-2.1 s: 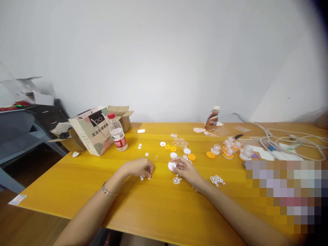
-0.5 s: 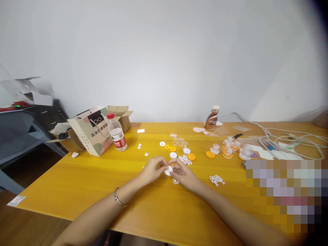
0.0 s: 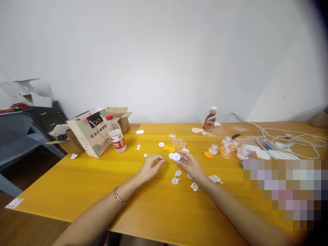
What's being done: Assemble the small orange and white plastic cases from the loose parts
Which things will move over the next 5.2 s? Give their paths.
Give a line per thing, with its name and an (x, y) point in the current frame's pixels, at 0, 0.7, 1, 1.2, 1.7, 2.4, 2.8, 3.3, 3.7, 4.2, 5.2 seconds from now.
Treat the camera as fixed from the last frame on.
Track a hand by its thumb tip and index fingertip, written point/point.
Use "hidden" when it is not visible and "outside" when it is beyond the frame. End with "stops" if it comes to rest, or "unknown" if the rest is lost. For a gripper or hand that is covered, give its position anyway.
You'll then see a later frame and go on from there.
white round case base: (176, 157) (197, 145) (197, 145) (192, 147) (175, 157) (172, 162) (171, 163) hidden hidden hidden hidden
orange round case lid: (190, 158) (190, 158) (183, 153) (179, 149) (167, 155) (169, 160) (169, 161) (168, 163) (161, 165) (168, 172) (173, 176)
white lattice basket insert: (175, 180) (175, 180) (175, 180) (175, 180) (175, 180) (175, 180) (175, 180) (175, 180) (175, 180) (176, 167) hidden
left hand: (164, 160)/(166, 161) (182, 161)/(185, 158) (192, 160)/(192, 159) (183, 152)/(182, 153) (166, 155)/(169, 149) (171, 162)/(170, 156) (171, 164)/(170, 161) (171, 166)/(170, 161) (164, 169)/(165, 165) (170, 177)/(173, 170) (173, 168)/(176, 168)
right hand: (176, 161)/(176, 152) (195, 147)/(198, 141) (194, 147)/(198, 141) (190, 149)/(194, 143) (174, 161)/(176, 153) (173, 166)/(171, 158) (174, 167)/(169, 158) (172, 169)/(168, 160) (172, 181)/(177, 174) (178, 169)/(184, 171) (183, 162)/(183, 164)

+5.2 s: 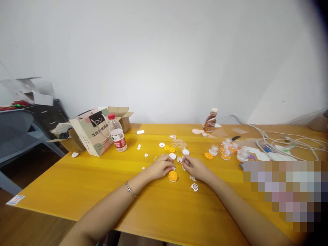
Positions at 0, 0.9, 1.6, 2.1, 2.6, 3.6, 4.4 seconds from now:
white lattice basket insert: (184, 162) (186, 152) (179, 159) (176, 163) (176, 163) (186, 151) (179, 157)
left hand: (174, 168)/(176, 168) (181, 158)/(183, 154) (173, 163)/(174, 159) (174, 163)/(177, 158) (173, 164)/(176, 160) (177, 160)/(180, 156) (168, 162)/(170, 157)
right hand: (183, 163)/(183, 164) (189, 150)/(189, 149) (180, 157)/(180, 157) (178, 161)/(175, 160) (178, 160)/(175, 160) (189, 151)/(189, 150) (179, 159)/(180, 157)

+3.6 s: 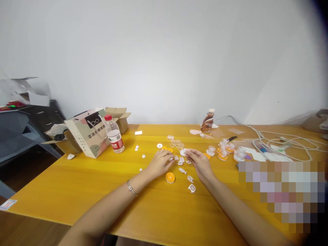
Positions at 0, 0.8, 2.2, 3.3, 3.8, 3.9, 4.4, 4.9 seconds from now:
white lattice basket insert: (183, 152) (177, 158) (172, 166) (171, 162) (170, 162) (170, 162) (169, 163) (169, 172)
left hand: (174, 161)/(177, 157) (166, 163)/(167, 159) (168, 165)/(173, 161) (173, 163)/(172, 161) (171, 163)/(170, 158) (171, 163)/(171, 159) (171, 163)/(171, 160) (172, 174)/(173, 173)
right hand: (186, 152)/(186, 151) (177, 160)/(178, 158) (172, 167)/(172, 162) (173, 164)/(173, 162) (176, 162)/(173, 160) (175, 163)/(173, 161) (173, 163)/(173, 162) (172, 185)/(173, 175)

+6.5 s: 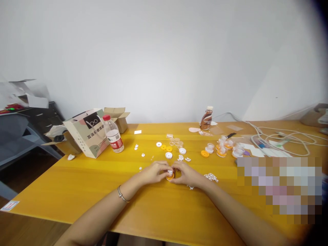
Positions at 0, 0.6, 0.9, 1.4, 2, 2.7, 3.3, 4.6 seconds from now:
orange round case lid: (170, 176) (172, 167) (172, 164) (173, 161) (174, 159) (174, 161) (172, 162) (172, 163)
clear plastic cup: (170, 136) (170, 136) (170, 136) (163, 148) (162, 148) (168, 161) (167, 161) (166, 162)
white lattice basket insert: (170, 172) (173, 164) (170, 161) (171, 157) (172, 158) hidden hidden hidden
left hand: (171, 174)/(174, 175) (168, 139)/(172, 136) (171, 137)/(173, 135) (164, 149)/(165, 144) (164, 154)/(164, 147) (170, 162)/(169, 159) (166, 158)/(168, 152) (167, 164)/(170, 158)
right hand: (171, 179)/(172, 175) (172, 170)/(172, 164) (170, 169)/(170, 163) (171, 163)/(167, 156) (171, 162)/(167, 153) (173, 166)/(169, 156) (169, 164)/(165, 157) (170, 166)/(165, 161)

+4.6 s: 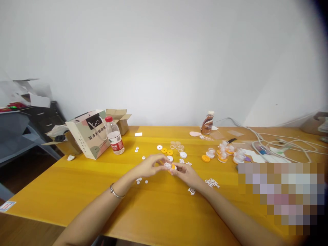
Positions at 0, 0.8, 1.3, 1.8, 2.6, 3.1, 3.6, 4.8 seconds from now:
orange round disc: (206, 158) (206, 158) (206, 158) (207, 159) (165, 169) stops
left hand: (168, 168)/(171, 161) (168, 164)/(170, 162) (172, 161)/(171, 164) (201, 160)/(201, 159) (160, 167)/(161, 168) (150, 157)/(152, 159) (167, 163)/(167, 164) (154, 162)/(156, 162)
right hand: (171, 170)/(166, 165) (172, 169)/(167, 164) (176, 166)/(175, 171) unknown

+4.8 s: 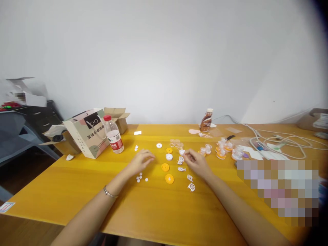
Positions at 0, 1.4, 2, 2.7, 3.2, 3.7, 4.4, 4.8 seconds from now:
left hand: (154, 160)/(156, 160) (169, 178)/(167, 177) (170, 179)/(168, 179) (167, 180)/(167, 179) (167, 178)/(168, 178) (141, 167)/(142, 166) (155, 170)/(157, 171) (167, 182)/(167, 183)
right hand: (184, 156)/(185, 157) (172, 182)/(171, 178) (173, 183)/(171, 180) (172, 182)/(169, 180) (174, 167)/(172, 168) (171, 181)/(167, 173) (169, 180)/(167, 175) (169, 180)/(168, 176)

